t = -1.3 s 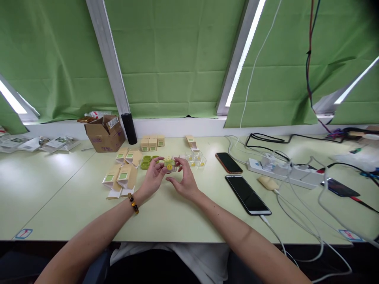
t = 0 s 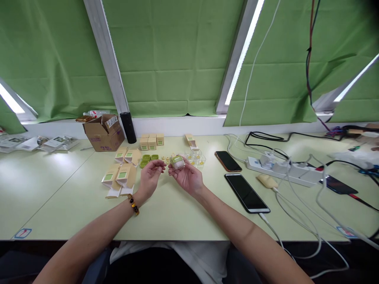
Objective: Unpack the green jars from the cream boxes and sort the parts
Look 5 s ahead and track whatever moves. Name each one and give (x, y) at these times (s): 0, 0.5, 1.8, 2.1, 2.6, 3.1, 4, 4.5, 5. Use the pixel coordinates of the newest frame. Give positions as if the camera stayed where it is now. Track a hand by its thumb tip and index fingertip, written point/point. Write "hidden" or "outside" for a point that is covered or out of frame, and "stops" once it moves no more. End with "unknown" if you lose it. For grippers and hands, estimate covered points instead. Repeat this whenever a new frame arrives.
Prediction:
clear plastic case: (177, 163) (174, 163) (167, 167) (166, 169) (163, 166) (162, 163) (159, 161) (163, 162) (167, 165)
green square jar shell: (176, 160) (174, 159) (167, 169) (168, 171) (175, 165) (175, 173) (172, 181) stops
pale pink inner jar: (179, 165) (174, 164) hidden hidden (171, 168) (173, 178) (170, 186) stops
left hand: (163, 167)/(163, 164) (164, 169)/(164, 165) (171, 176)/(167, 161) (170, 178)/(168, 162) (167, 175)/(165, 161) (163, 169)/(160, 158) (152, 157)/(160, 160) (164, 166)/(159, 157) (168, 170)/(160, 158)
right hand: (183, 164)/(180, 157) (179, 165)/(178, 156) (170, 168)/(170, 165) (172, 169)/(171, 170) (178, 161)/(179, 163) (177, 169)/(178, 171) (173, 175)/(173, 177) (172, 175)/(170, 178) (173, 170)/(169, 165)

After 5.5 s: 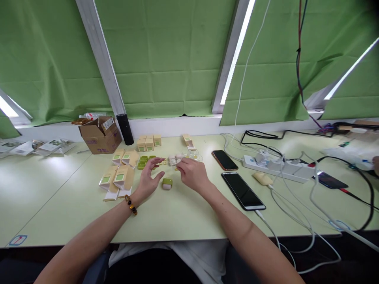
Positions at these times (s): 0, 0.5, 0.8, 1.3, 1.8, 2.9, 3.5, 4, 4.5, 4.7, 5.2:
clear plastic case: (173, 164) (200, 168) stops
green square jar shell: (167, 181) (167, 181) (167, 181) (167, 182) (168, 182) (162, 170) (163, 173) (164, 171) stops
pale pink inner jar: (166, 187) (166, 187) (166, 187) (167, 187) (168, 187) (162, 165) (166, 167) (167, 167) (168, 168) (168, 169) (167, 171)
left hand: (164, 171)/(161, 160) (162, 174)/(166, 166) (158, 183)/(170, 171) (158, 187)/(174, 178) (161, 188)/(173, 180) (157, 162)/(165, 166) (160, 164)/(166, 170) (168, 175)/(162, 166) (166, 175)/(161, 161) (163, 174)/(162, 160) (163, 172)/(165, 165)
right hand: (182, 168)/(179, 171) (210, 167)/(204, 166) (209, 169)/(204, 167) (208, 168)/(203, 167) (209, 167)/(204, 166) (172, 172)/(170, 158) (166, 176)/(166, 161) (168, 170)/(168, 165) (165, 175)/(167, 167) (169, 173)/(167, 166) (168, 175)/(164, 165)

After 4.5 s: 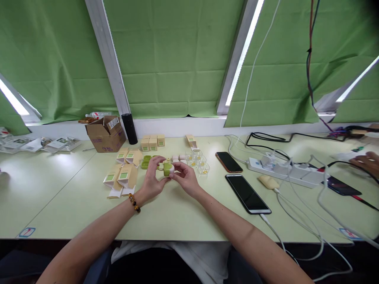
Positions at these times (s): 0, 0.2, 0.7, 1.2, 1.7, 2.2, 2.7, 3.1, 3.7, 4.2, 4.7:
green square jar shell: (168, 169) (167, 168) (166, 169) (166, 169) (165, 168) (165, 167) (165, 167) (165, 167) (168, 168) (165, 163) (161, 161)
pale pink inner jar: (172, 167) (172, 169) (171, 171) (170, 171) (169, 171) (169, 170) (168, 170) (169, 170) (173, 167) (184, 159) (185, 160)
left hand: (169, 175)/(165, 161) (166, 173)/(166, 160) (167, 171)/(169, 164) (167, 172)/(169, 164) (165, 173)/(169, 165) (164, 171)/(169, 165) (164, 171)/(170, 166) (166, 171)/(169, 165) (169, 173)/(169, 164) (165, 168)/(164, 158) (160, 164)/(161, 157)
right hand: (169, 174)/(170, 167) (172, 172)/(170, 166) (171, 175)/(167, 165) (170, 174)/(167, 166) (170, 173)/(167, 167) (170, 172)/(167, 167) (172, 172)/(166, 167) (170, 172)/(167, 165) (174, 169)/(172, 164) (187, 155)/(184, 156) (183, 159)/(188, 153)

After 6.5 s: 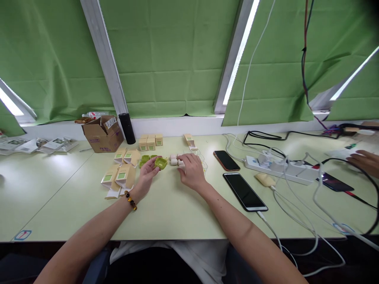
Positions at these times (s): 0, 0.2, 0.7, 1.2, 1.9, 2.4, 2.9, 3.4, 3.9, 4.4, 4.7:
green square jar shell: (161, 163) (164, 167) (168, 168) (170, 169) (169, 166) (170, 167) (169, 169) (169, 169) (171, 167) (168, 169) (167, 169)
left hand: (161, 167)/(161, 157) (163, 172)/(164, 159) (163, 169)/(167, 160) (167, 174)/(171, 165) (164, 169)/(165, 165) (163, 169)/(165, 168) (163, 169)/(165, 171) (163, 170)/(165, 171) (165, 171)/(165, 161) (167, 172)/(166, 162) (167, 172)/(164, 164)
right hand: (181, 169)/(177, 159) (175, 175)/(169, 159) (169, 174)/(167, 161) (174, 162)/(170, 167) (166, 173)/(167, 162) (167, 174)/(169, 161) (167, 176)/(167, 162) (167, 176)/(167, 163) (170, 173)/(169, 156) (174, 173)/(168, 164) (173, 172)/(167, 166)

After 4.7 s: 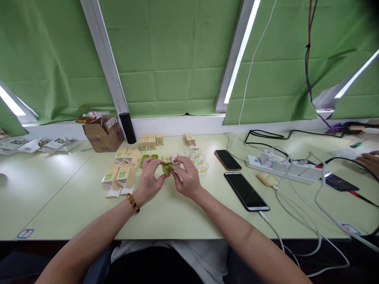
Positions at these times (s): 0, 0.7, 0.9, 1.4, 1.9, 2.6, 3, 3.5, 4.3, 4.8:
green square jar shell: (168, 168) (169, 171) (169, 170) (169, 169) (164, 164) (154, 157) (152, 156) (153, 157) (153, 167) (153, 172)
left hand: (168, 172)/(165, 164) (168, 174)/(168, 167) (168, 173)/(167, 167) (168, 173)/(166, 166) (165, 168)/(161, 161) (150, 154)/(154, 158) (148, 154)/(152, 159) (148, 155)/(153, 159) (155, 166)/(153, 171) (151, 175)/(149, 183)
right hand: (174, 172)/(167, 165) (173, 169)/(170, 173) (173, 169)/(171, 174) (173, 171)/(170, 175) (175, 169)/(172, 171) (174, 168)/(170, 169) (172, 167)/(170, 168) (172, 163)/(170, 165) (165, 183)/(166, 185) (165, 183)/(166, 186)

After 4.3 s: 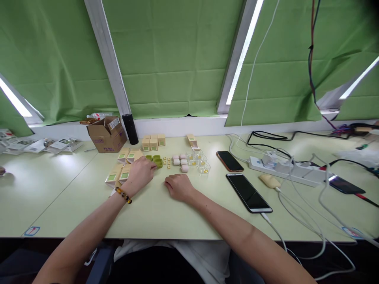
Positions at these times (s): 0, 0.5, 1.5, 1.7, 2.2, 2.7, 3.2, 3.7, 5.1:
cream box with green label: (162, 140) (162, 140) (162, 140) (162, 140) (162, 140) (162, 140) (164, 142) (170, 148) (167, 171)
left hand: (157, 167)/(155, 172) (154, 176)/(152, 183) (142, 155)/(147, 153) (148, 144)/(152, 139) (159, 146)/(160, 134) (159, 146)/(159, 140) (164, 145)/(163, 139) (165, 143)/(157, 139) (170, 178)/(162, 164)
right hand: (167, 183)/(168, 186) (167, 184)/(168, 186) (167, 184)/(168, 186) (167, 184)/(168, 186) (167, 185)/(168, 187) (167, 185)/(168, 187) (167, 185)/(168, 187) (173, 171)/(172, 165) (168, 178)/(163, 165)

